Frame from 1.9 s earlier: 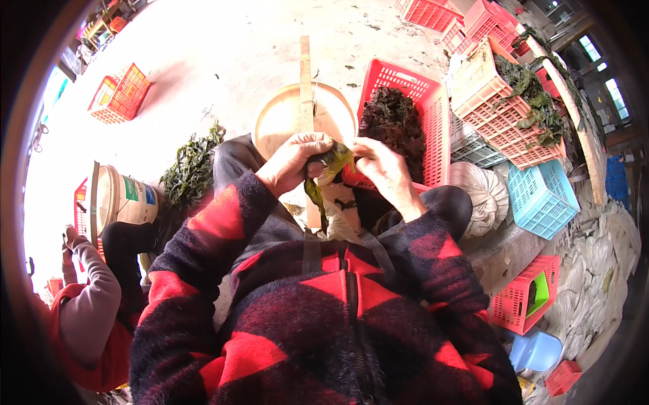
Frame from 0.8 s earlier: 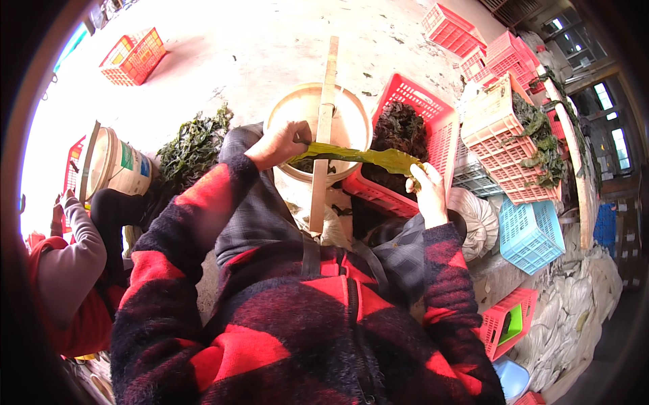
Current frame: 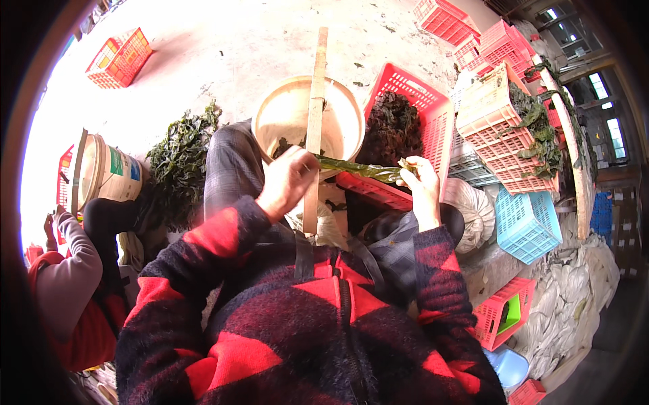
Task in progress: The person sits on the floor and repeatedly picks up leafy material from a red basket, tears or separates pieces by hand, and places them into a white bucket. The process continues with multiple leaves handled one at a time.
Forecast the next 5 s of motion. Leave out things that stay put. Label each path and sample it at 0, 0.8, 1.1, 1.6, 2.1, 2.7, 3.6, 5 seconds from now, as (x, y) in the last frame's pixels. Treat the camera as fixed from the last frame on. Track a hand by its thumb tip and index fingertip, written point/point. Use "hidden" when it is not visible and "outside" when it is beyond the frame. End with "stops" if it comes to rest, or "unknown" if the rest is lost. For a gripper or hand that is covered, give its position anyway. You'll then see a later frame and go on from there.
olive-green seaweed strip: (357, 169) (361, 175) (328, 167) (325, 152) (330, 156) (346, 157) (345, 174) (350, 179)
left hand: (312, 174)/(310, 171) (336, 156)/(346, 159) (323, 140)/(336, 147) (351, 148)/(359, 146) (366, 165)/(372, 164) (371, 179)/(370, 178) (334, 176)/(343, 168) (342, 177)/(344, 166)
right hand: (404, 169)/(407, 163) (417, 182)/(408, 181) (413, 193)/(410, 185) (363, 206)/(371, 209) (373, 167)/(353, 161) (379, 165)/(372, 158) (346, 177)/(348, 170) (357, 168)/(352, 173)

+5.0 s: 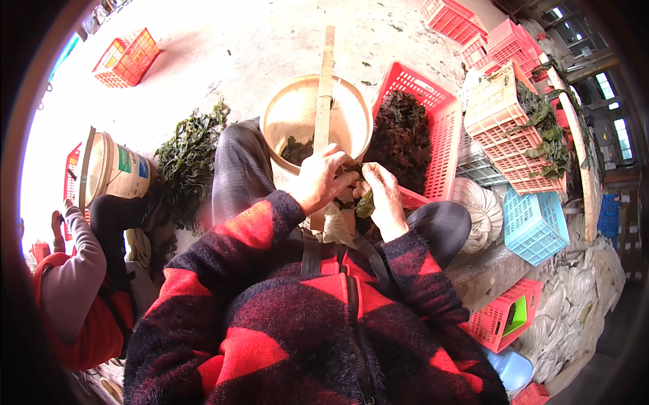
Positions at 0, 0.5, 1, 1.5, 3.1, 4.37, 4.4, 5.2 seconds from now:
olive-green seaweed strip: (357, 177) (353, 166) (325, 160) (346, 171) (349, 191) (351, 171) stops
left hand: (349, 175)/(351, 164) (319, 161)/(316, 159) (300, 147)/(296, 141) (331, 155)/(343, 156) (343, 188)/(361, 180) (345, 183)/(344, 171) (347, 185)/(345, 171) (354, 176)/(355, 162)
right hand: (364, 166)/(360, 171) (386, 171)/(384, 173) (360, 165)/(359, 171) (365, 188)/(359, 196) (350, 191)/(341, 185) (358, 172)/(354, 170) (356, 173)/(352, 171) (357, 178)/(354, 169)

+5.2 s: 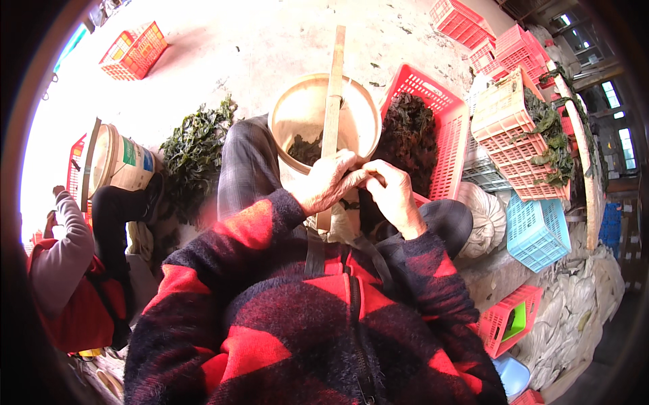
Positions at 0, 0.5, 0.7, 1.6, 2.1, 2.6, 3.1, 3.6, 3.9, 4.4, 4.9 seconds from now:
olive-green seaweed strip: (361, 172) (350, 145) (349, 109) hidden hidden hidden hidden hidden hidden hidden hidden
bright green seaweed strip: hidden hidden hidden hidden hidden hidden (416, 157) (417, 161) (435, 131) (446, 144) (424, 160)
left hand: (362, 177)/(364, 162) (343, 148)/(340, 146) (337, 110)/(335, 108) (308, 106)/(316, 118) (330, 116)/(330, 121) (330, 128)/(327, 131) (300, 134)/(303, 138) (308, 177)/(299, 172) (308, 154)/(304, 157) (387, 143)/(389, 117) (395, 169)/(398, 175)
right hand: (365, 179)/(362, 169) (371, 148)/(369, 143) (368, 113)/(367, 110) (409, 143)/(406, 144) (417, 176)/(415, 179) (395, 178)/(394, 174) (420, 155)/(421, 163) (423, 158)/(425, 162) (452, 143)/(449, 134) (468, 150)/(467, 160) (464, 158)/(452, 156)

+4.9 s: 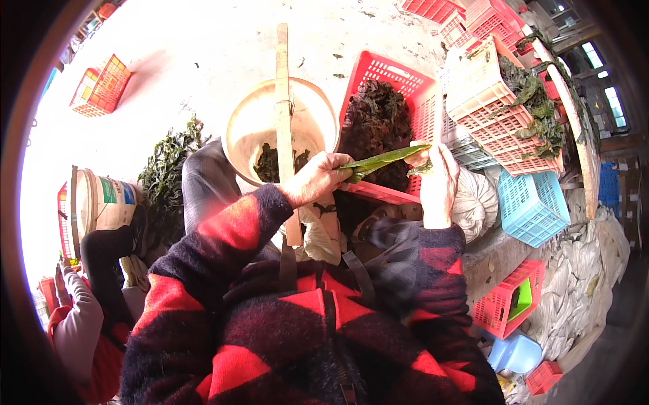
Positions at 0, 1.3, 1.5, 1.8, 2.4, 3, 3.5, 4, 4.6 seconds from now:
bright green seaweed strip: (385, 159) (344, 173) (354, 158) (358, 171) (348, 171) (337, 183) (333, 177) (331, 183) (337, 203)
left hand: (354, 174)/(359, 180) (348, 160)/(350, 153) (331, 155)/(333, 154) (342, 171)/(361, 180) (353, 189)/(359, 191) (327, 191)/(327, 182) (329, 188)/(325, 181) (327, 191)/(328, 177) (328, 193)/(329, 182)
right hand: (432, 149)/(419, 149) (350, 164)/(349, 153) (362, 155)/(361, 153) (368, 171)/(360, 169) (353, 176)/(354, 174) (346, 174)/(351, 173) (339, 178)/(342, 182) (332, 189)/(333, 185) (340, 189)/(338, 185)

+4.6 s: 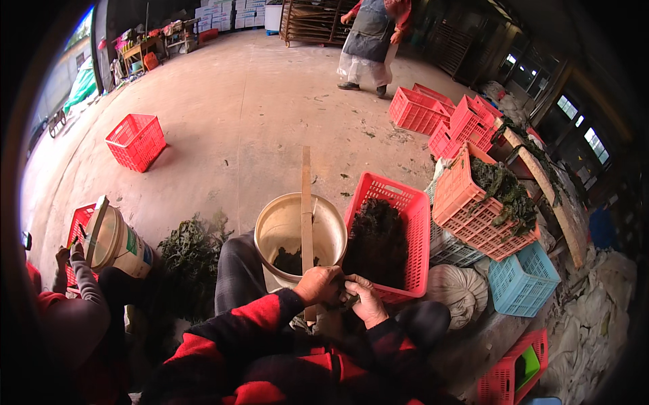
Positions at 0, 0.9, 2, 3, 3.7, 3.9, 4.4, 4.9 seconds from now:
bright green seaweed strip: (345, 294) (335, 275) (342, 272) (292, 215) (308, 206) (287, 198) (283, 251) hidden
left hand: (338, 286)/(339, 278) (332, 271)/(337, 268) (334, 274)/(334, 265) (289, 207)/(297, 207) (302, 198)/(307, 198) (287, 192)/(291, 194) (288, 241)/(287, 241) (291, 241)/(291, 241)
right hand: (348, 282)/(346, 279) (341, 281)/(337, 269) (344, 271)/(339, 274) (340, 267)/(340, 267) (329, 213)/(320, 205) (337, 207)/(338, 213) (365, 299)/(362, 295) (391, 266)/(402, 261)

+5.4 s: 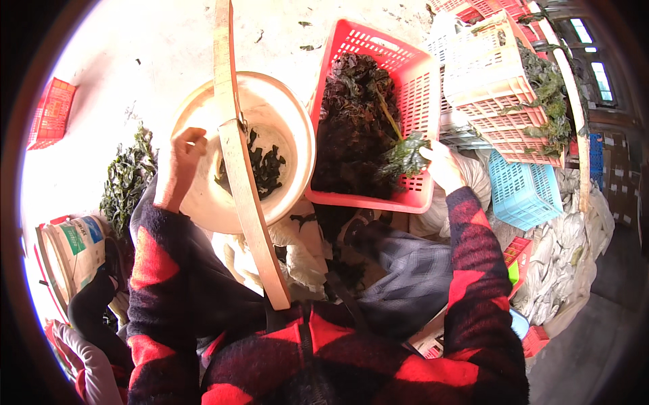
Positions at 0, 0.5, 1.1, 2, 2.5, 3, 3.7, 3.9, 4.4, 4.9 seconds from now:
long dark green seaweed blade: (404, 155) (420, 155) (405, 150) (414, 150) (440, 164) (458, 179) (468, 183) (460, 189) (437, 195) (430, 197)
left hand: (206, 137)/(206, 134) (380, 165)/(384, 134) (397, 141)/(396, 145) (368, 125)/(373, 118) (425, 165)/(433, 162) (403, 121)/(409, 117) (370, 142)/(376, 136) (373, 166)/(383, 157) (435, 189)/(438, 182) (430, 185)/(431, 184)
right hand: (426, 148)/(420, 141) (458, 152)/(457, 140) (420, 150)/(422, 149) (441, 166)/(446, 169) (470, 171)/(466, 168) (489, 221)/(488, 215) (524, 220)/(516, 207) (516, 201)/(512, 198) (449, 191)/(446, 178) (448, 188)/(439, 174)

